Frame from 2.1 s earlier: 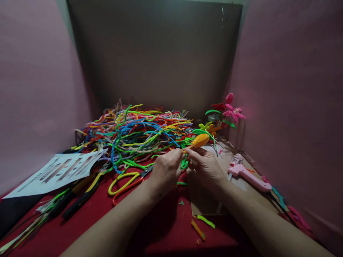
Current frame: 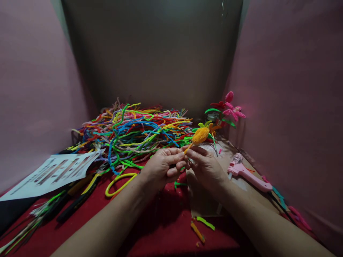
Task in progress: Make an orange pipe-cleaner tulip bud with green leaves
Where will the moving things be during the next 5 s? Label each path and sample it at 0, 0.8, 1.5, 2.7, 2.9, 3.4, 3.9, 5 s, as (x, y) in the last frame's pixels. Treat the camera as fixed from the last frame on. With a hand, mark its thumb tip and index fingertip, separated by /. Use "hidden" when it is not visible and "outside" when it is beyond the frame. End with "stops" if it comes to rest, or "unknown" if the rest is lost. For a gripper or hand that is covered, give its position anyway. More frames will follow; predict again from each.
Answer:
left hand: (187, 153)/(185, 160) (184, 153)/(184, 161) (187, 150)/(188, 161) (184, 153)/(183, 158) (185, 153)/(184, 159) (179, 157)/(181, 161) (186, 154)/(188, 158) (185, 156)/(186, 163)

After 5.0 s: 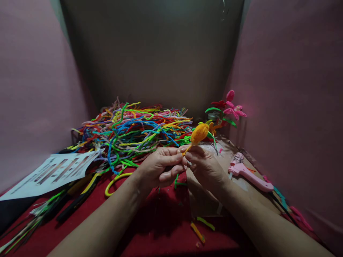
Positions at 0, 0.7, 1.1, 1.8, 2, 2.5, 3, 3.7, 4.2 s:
left hand: (184, 156)/(186, 164) (183, 150)/(181, 145) (178, 145)/(179, 148) (174, 141)/(170, 150) (172, 139)/(167, 153) (184, 151)/(181, 146) (181, 160)/(182, 163) (187, 152)/(183, 159) (188, 156)/(186, 162)

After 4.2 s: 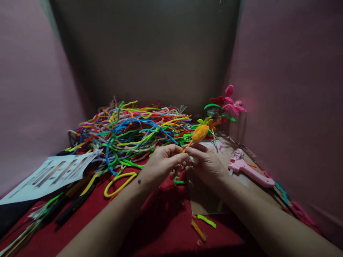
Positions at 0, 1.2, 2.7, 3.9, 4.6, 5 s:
orange pipe-cleaner tulip bud: (199, 133) (196, 130) (196, 134) (196, 133) (195, 135) (192, 132)
right hand: (186, 149)/(187, 148) (185, 149)/(184, 148) (184, 152)/(181, 151) (185, 151)/(182, 150) (184, 151)/(183, 151) (183, 152)/(179, 151)

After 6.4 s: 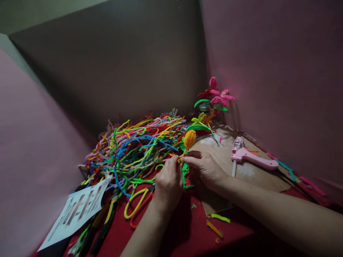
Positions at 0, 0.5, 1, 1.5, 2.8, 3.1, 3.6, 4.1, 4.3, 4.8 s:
left hand: (182, 166)/(183, 161) (180, 163)/(181, 165) (183, 162)/(181, 171) (182, 165)/(184, 168) (181, 166)/(182, 171) (184, 164)/(183, 167) (180, 161)/(182, 166) (181, 163)/(181, 163) (182, 164)/(182, 162) (184, 164)/(184, 167)
right hand: (183, 159)/(184, 158) (181, 161)/(179, 159) (182, 161)/(178, 160) (181, 161)/(179, 161) (181, 165)/(179, 166) (182, 161)/(180, 162) (182, 159)/(177, 161) (182, 162)/(177, 159) (182, 163)/(178, 159) (183, 158)/(181, 159)

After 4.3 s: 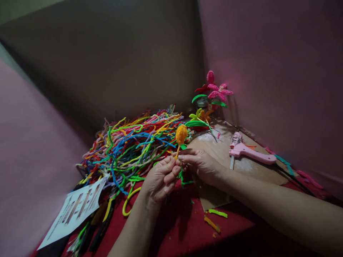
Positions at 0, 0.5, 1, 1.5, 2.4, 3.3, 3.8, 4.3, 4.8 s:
orange pipe-cleaner tulip bud: (181, 135) (183, 135) (182, 135) (187, 137) (185, 135) (189, 137) (183, 135) (183, 137) (189, 137)
left hand: (179, 161)/(179, 159) (181, 161)/(181, 163) (179, 159)/(181, 165) (179, 161)/(182, 167) (179, 159)/(182, 163) (178, 164)/(181, 163) (180, 160)/(181, 165) (180, 161)/(180, 167) (180, 163)/(182, 161)

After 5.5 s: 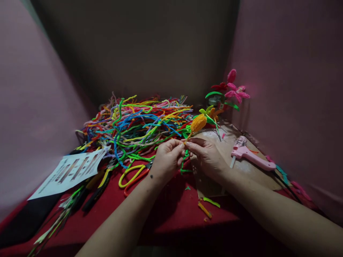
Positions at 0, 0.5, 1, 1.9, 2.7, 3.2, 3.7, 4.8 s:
orange pipe-cleaner tulip bud: (198, 124) (199, 124) (200, 131) (194, 126) (196, 125) (202, 125) (201, 128) (195, 124)
left hand: (189, 145)/(185, 149) (187, 146)/(185, 152) (180, 153)/(183, 153) (186, 146)/(185, 154) stops

